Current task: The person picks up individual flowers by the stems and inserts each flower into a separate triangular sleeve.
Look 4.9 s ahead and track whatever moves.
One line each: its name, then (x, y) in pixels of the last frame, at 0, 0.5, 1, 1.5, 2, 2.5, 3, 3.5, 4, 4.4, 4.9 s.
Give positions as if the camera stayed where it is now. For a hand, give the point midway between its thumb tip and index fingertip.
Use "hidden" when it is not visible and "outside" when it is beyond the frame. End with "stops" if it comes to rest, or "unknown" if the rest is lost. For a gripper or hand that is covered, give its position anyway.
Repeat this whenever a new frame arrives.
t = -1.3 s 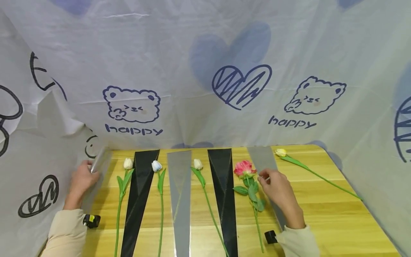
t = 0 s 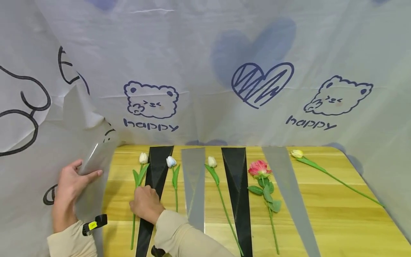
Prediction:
gray translucent triangular sleeve: (94, 188) (93, 193) (124, 182) (181, 184) (191, 187) (196, 186) (195, 186) (196, 189) (197, 190) stops
cream white tulip: (136, 194) (144, 193) (196, 167) (234, 146) (245, 148) (251, 148) (268, 139) (305, 133) (282, 134) (264, 138) (248, 144)
left hand: (103, 169) (101, 162) (131, 151) (182, 156) (194, 159) (199, 165) (203, 170) (207, 171) (209, 171) (208, 170) (213, 169)
right hand: (139, 198) (149, 191) (195, 167) (232, 153) (241, 154) (246, 150) (261, 144) (283, 141) (263, 142) (249, 145) (239, 148)

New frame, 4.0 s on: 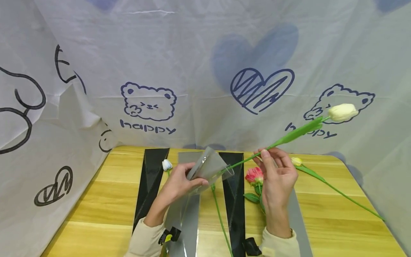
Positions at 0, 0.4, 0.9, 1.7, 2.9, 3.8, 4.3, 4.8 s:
cream white tulip: (279, 142) (261, 145) (245, 151) (235, 154) (228, 165) (225, 168) (223, 177) (214, 183)
left hand: (204, 176) (204, 176) (209, 175) (211, 178) (214, 179) (211, 180) (213, 183) (213, 179)
right hand: (260, 149) (246, 152) (235, 155) (229, 160) (219, 170) (252, 152) (248, 157) (232, 165)

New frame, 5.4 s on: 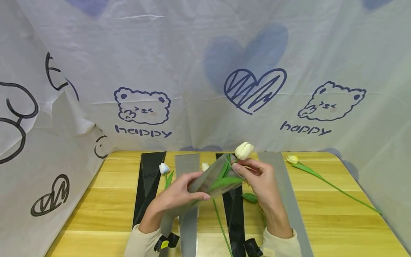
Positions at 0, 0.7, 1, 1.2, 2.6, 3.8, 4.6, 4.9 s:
gray translucent triangular sleeve: (191, 203) (192, 201) (192, 201) (192, 202) (192, 194) (206, 181) (136, 185) (112, 191)
cream white tulip: (211, 187) (212, 185) (212, 186) (211, 186) (203, 179) (211, 174) (141, 167) (116, 182)
left hand: (210, 185) (208, 188) (209, 188) (209, 188) (205, 176) (202, 165) (141, 165) (115, 179)
right hand: (232, 163) (236, 164) (236, 165) (235, 168) (228, 160) (221, 158) (226, 161) (220, 165)

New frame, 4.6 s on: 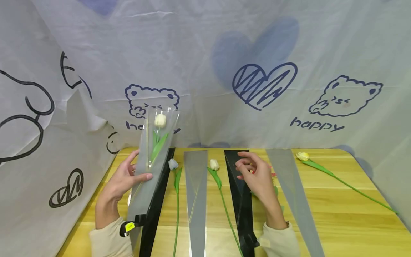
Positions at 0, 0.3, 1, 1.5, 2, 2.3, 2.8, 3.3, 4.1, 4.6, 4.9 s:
gray translucent triangular sleeve: (146, 180) (124, 186) (120, 196) (116, 197) stops
cream white tulip: (152, 163) (127, 177) (122, 189) (120, 193) stops
black triangular sleeve: (159, 196) (159, 196) (159, 196) (159, 196) (156, 192) (151, 193) (153, 193) (157, 187) (166, 190) (172, 186) (176, 184)
pale blue tulip: (178, 203) (178, 203) (178, 203) (178, 203) (178, 201) (177, 200) (183, 198) (218, 176) (239, 170) (241, 167) (242, 164)
left hand: (151, 161) (126, 174) (120, 183) (154, 174) (155, 179) (152, 178) (151, 170) (161, 165) (166, 157) (170, 158) (173, 160)
right hand: (234, 157) (228, 162) (214, 171) (196, 185) (179, 196) (178, 198) (186, 194) (216, 176) (235, 169) (236, 167) (238, 163)

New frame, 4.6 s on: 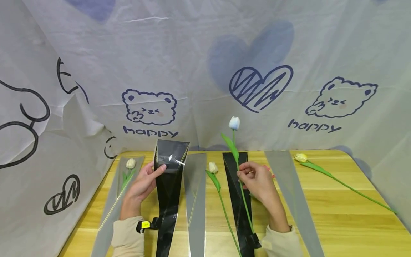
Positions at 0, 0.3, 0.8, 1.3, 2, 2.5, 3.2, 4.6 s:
black triangular sleeve: (169, 190) (173, 188) (176, 191) (174, 196) (176, 197) (176, 197) (177, 197) (183, 194)
pale blue tulip: (239, 170) (240, 166) (246, 158) (260, 151) (279, 147) (263, 148) (239, 154) (219, 165)
left hand: (168, 161) (171, 163) (183, 171) (193, 172) (199, 182) (201, 181) (202, 177) (203, 177)
right hand: (235, 169) (236, 165) (242, 157) (256, 150) (268, 148) (252, 149) (232, 157) (226, 162)

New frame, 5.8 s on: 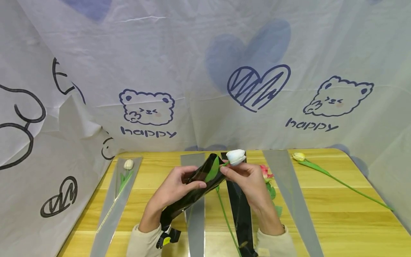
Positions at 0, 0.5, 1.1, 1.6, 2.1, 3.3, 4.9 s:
black triangular sleeve: (188, 197) (188, 193) (191, 190) (191, 187) (193, 184) (204, 177) (157, 196)
pale blue tulip: (204, 181) (207, 177) (206, 177) (202, 174) (200, 173) (207, 171) (157, 194)
left hand: (206, 178) (203, 176) (204, 175) (199, 171) (199, 164) (197, 167) (158, 172)
right hand: (221, 166) (233, 160) (227, 164) (233, 157) (220, 161) (217, 161) (223, 186)

